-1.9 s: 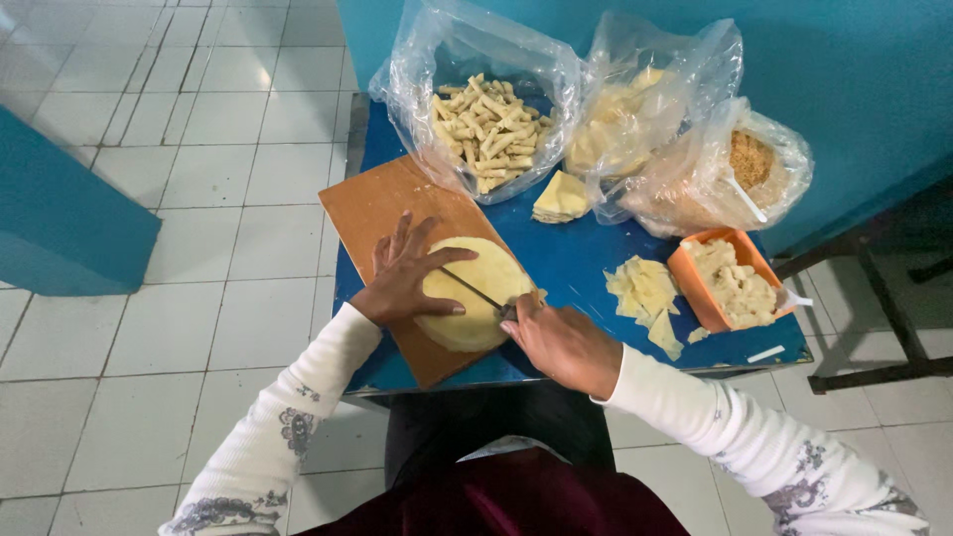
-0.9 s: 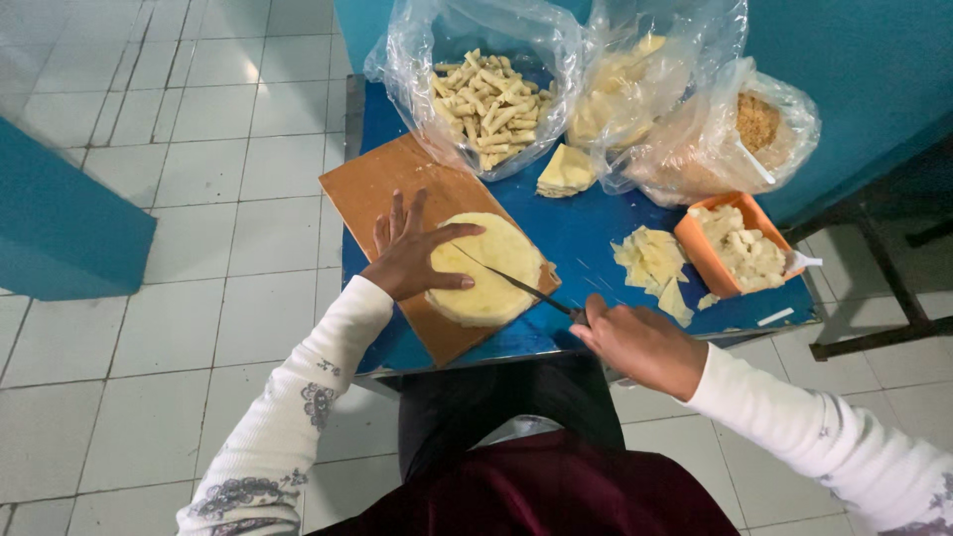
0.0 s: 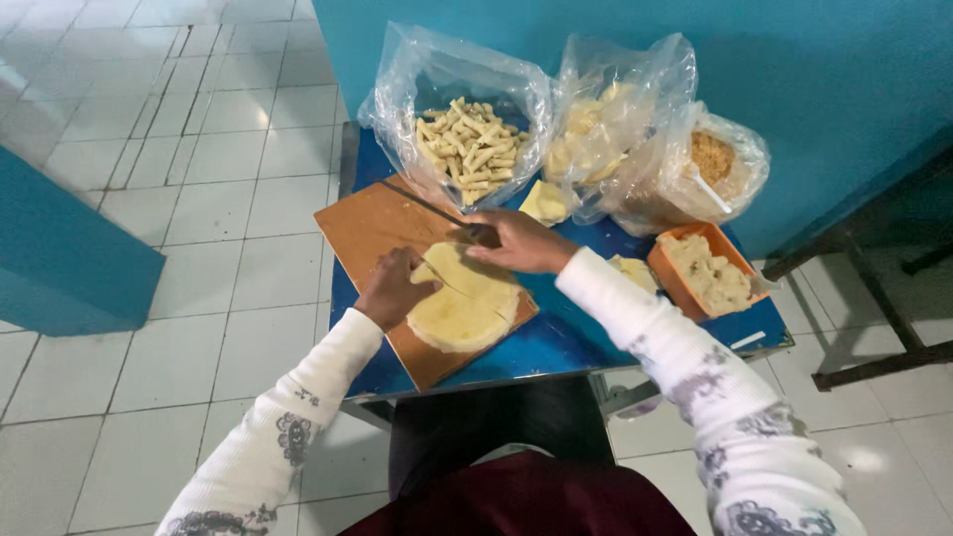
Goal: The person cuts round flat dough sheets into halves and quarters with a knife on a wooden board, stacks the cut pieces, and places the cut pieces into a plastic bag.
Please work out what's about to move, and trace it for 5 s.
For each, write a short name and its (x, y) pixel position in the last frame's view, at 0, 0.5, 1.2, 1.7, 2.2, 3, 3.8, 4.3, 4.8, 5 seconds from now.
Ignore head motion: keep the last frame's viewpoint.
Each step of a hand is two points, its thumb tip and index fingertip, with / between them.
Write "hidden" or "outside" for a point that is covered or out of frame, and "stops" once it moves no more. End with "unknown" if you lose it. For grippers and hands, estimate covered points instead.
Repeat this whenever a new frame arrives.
knife with wooden handle: (459, 223) (461, 225) (516, 192) (556, 224) (538, 229) (520, 322) (527, 343) (500, 315) (507, 323) (506, 321)
stack of yellow dough sheets: (451, 313) (447, 317) (309, 372) (432, 286) (473, 294) (466, 305) stops
left hand: (439, 286)/(419, 270) (442, 292)/(433, 257) (310, 338)/(306, 312) (418, 249)/(403, 217) (442, 280)/(423, 256) (437, 302)/(434, 297) (478, 325)/(499, 274) stops
right hand: (470, 262)/(461, 233) (475, 262)/(477, 234) (494, 255)/(510, 242) (534, 262)/(536, 248) (518, 257)/(516, 235) (535, 362)/(543, 328) (533, 369)/(555, 365) (499, 338)/(517, 328) (507, 346)/(528, 339) (505, 339)/(523, 330)

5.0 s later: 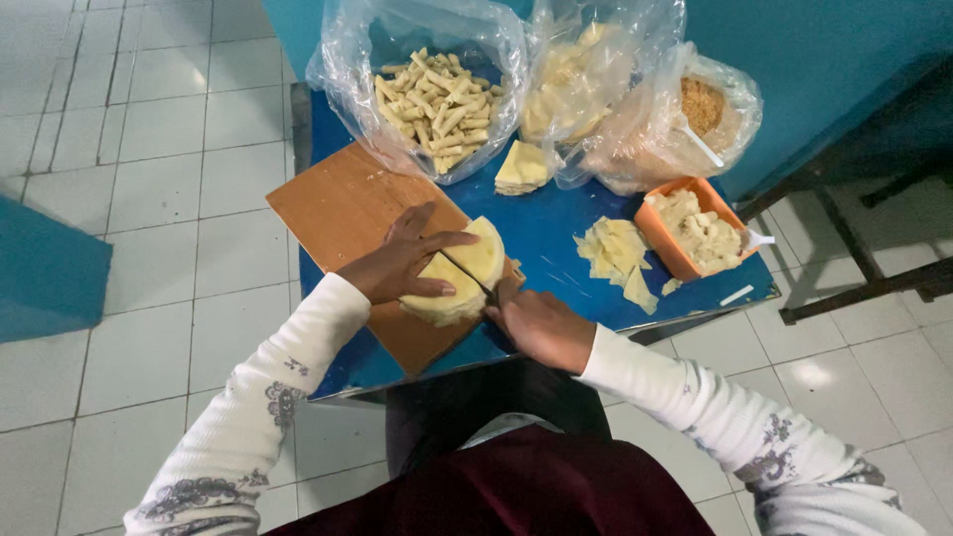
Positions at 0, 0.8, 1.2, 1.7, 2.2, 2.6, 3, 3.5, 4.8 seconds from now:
knife with wooden handle: (488, 293) (563, 249) (493, 273) (433, 259) (337, 147) (304, 157) stops
wooden cutting board: (393, 255) (393, 255) (373, 261) (335, 212) stops
stack of yellow dough sheets: (441, 289) (446, 281) (412, 301) (328, 240) (319, 255) (276, 263) (284, 254) (353, 244) (354, 227)
stack of yellow dough sheets: (478, 252) (478, 252) (478, 252) (478, 252) (478, 252) (478, 252) (383, 239) (460, 252) (432, 333)
left hand: (453, 298)/(473, 239) (448, 279)/(425, 254) (417, 305)/(389, 283) (336, 243)/(303, 211) (329, 257)/(307, 221) (271, 258)/(235, 241) (274, 252)/(246, 232) (323, 252)/(309, 222) (416, 335)/(413, 299)
right hand: (488, 311)/(506, 299) (549, 277)/(564, 276) (486, 293)/(502, 295) (428, 272)/(433, 281) (335, 167)/(326, 125) (328, 181)/(293, 159) (387, 246)/(374, 211) (457, 240)/(456, 240) (522, 169)/(502, 157)

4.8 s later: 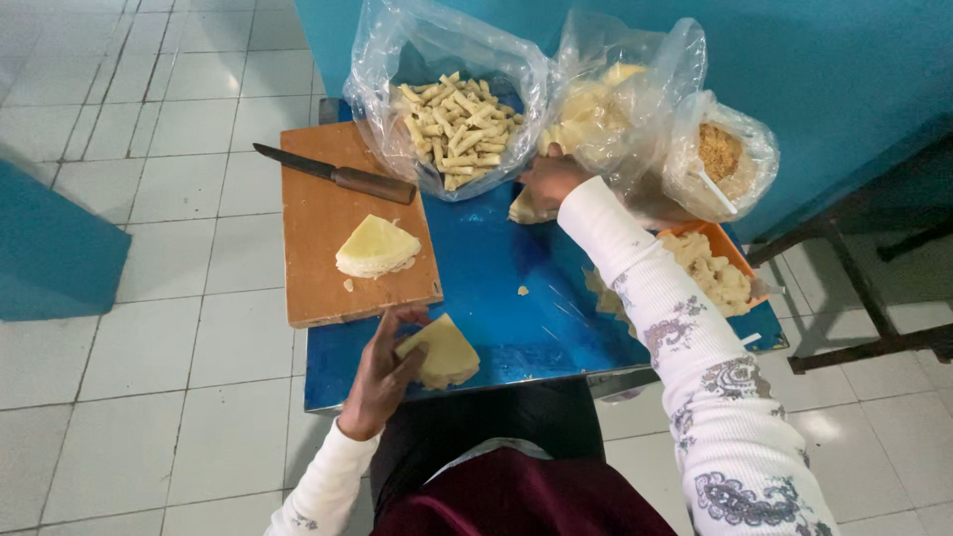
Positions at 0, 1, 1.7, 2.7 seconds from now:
stack of yellow dough sheets: (439, 353) (504, 246) (605, 96) hidden
small stack of dough wedges: (530, 205) (507, 237) (606, 90) hidden
clear plastic bag of dough pieces: (610, 104) (610, 104) (626, 91) (589, 89)
left hand: (421, 352)/(422, 315) (492, 260)/(477, 211) (583, 23)/(601, 3) (624, 129)/(622, 73)
right hand: (540, 196)/(521, 183) (510, 254)/(491, 190) (572, 60)/(580, 63) (640, 125)/(615, 106)

